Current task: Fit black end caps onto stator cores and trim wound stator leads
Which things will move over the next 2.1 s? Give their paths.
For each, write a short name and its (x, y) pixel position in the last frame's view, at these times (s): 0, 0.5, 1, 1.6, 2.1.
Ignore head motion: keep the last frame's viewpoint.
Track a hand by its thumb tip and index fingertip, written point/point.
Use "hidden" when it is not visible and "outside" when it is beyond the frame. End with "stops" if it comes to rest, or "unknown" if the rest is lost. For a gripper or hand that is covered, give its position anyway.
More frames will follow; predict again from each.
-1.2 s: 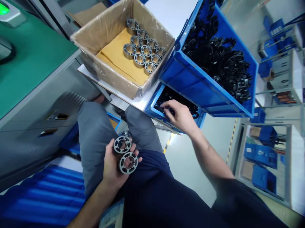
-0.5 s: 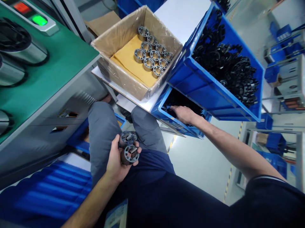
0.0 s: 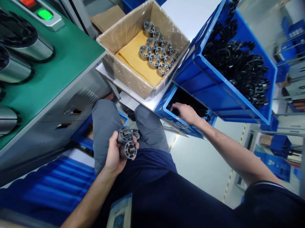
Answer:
steel stator core: (125, 136) (124, 137) (137, 139) (118, 132) (112, 152)
black plastic end cap: (175, 111) (186, 109) (158, 130) (139, 137) (135, 151)
left hand: (119, 132)/(132, 134) (121, 133)/(131, 136) (153, 150)/(139, 126) (120, 140)/(126, 125) (134, 154)/(117, 140)
right hand: (169, 116)/(170, 110) (177, 109)/(181, 107) (157, 134)/(172, 130) (132, 148)/(138, 133) (137, 167)/(138, 152)

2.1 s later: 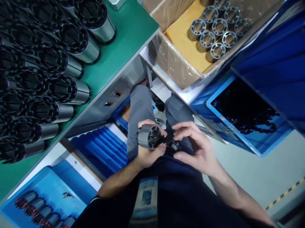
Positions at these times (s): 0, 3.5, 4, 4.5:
steel stator core: (149, 136) (140, 121) (132, 125) (126, 123)
steel stator core: hidden (144, 147) (148, 153) (149, 143)
black plastic end cap: (171, 142) (149, 120) (141, 124) (129, 122)
left hand: (168, 144)/(154, 126) (116, 117)/(143, 106) (91, 128)/(140, 105) (89, 129)/(133, 97)

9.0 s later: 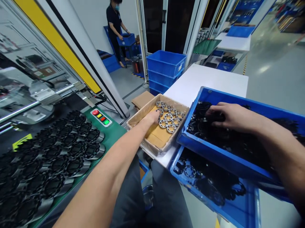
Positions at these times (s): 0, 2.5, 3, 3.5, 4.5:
steel stator core: (159, 115) hidden (83, 224) (83, 212) (63, 226)
black plastic end cap: (214, 117) outside (92, 220) (82, 212) outside
right hand: (213, 122)/(206, 116) outside outside/(106, 201) outside outside

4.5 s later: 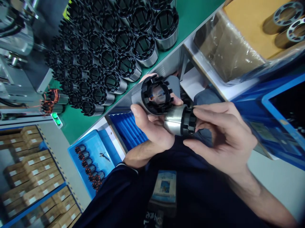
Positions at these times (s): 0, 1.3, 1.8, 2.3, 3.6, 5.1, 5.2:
steel stator core: (152, 96) hidden (189, 121) (189, 119) (196, 108) (183, 91) (183, 91)
steel stator core: (175, 120) (178, 145) (193, 136) (189, 136) (197, 133) (184, 116) (184, 117)
black plastic end cap: (157, 95) hidden hidden hidden (184, 107) hidden hidden
black plastic end cap: hidden hidden hidden outside (213, 110) (190, 88) (190, 88)
black plastic end cap: hidden hidden hidden hidden (228, 133) hidden (212, 117)
right hand: (180, 142)/(198, 110) (176, 148)/(179, 128) (291, 122)/(282, 116) (291, 119)/(299, 109) (200, 130)/(228, 93) unknown

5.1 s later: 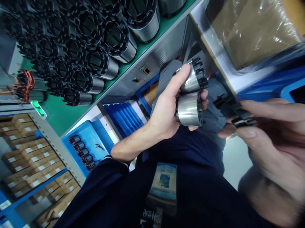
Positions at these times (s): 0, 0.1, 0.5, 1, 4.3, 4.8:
steel stator core: (191, 77) (191, 76) (172, 72) (131, 90) hidden hidden
steel stator core: (189, 110) (190, 110) (190, 117) (181, 121) hidden hidden
black plastic end cap: hidden hidden (177, 113) (166, 117) hidden hidden
black plastic end cap: (200, 73) (200, 72) (180, 69) hidden hidden hidden
black plastic end cap: hidden (226, 112) (207, 120) (199, 123) hidden hidden
left hand: (190, 63)/(212, 82) (190, 62)/(208, 83) (138, 79)/(186, 95) (115, 102)/(143, 65) unknown

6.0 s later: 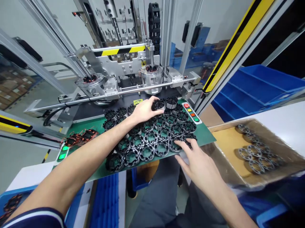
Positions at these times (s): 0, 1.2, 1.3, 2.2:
steel stator core: (190, 141) (175, 126) hidden hidden
steel stator core: (175, 146) (158, 135) (141, 121) (136, 112)
left hand: (163, 111)/(158, 100) (85, 154)/(84, 155) (91, 159)/(91, 165) (98, 155)/(96, 158)
right hand: (179, 153)/(176, 143) (159, 143)/(166, 139) (142, 127)/(148, 124) (135, 114)/(141, 109)

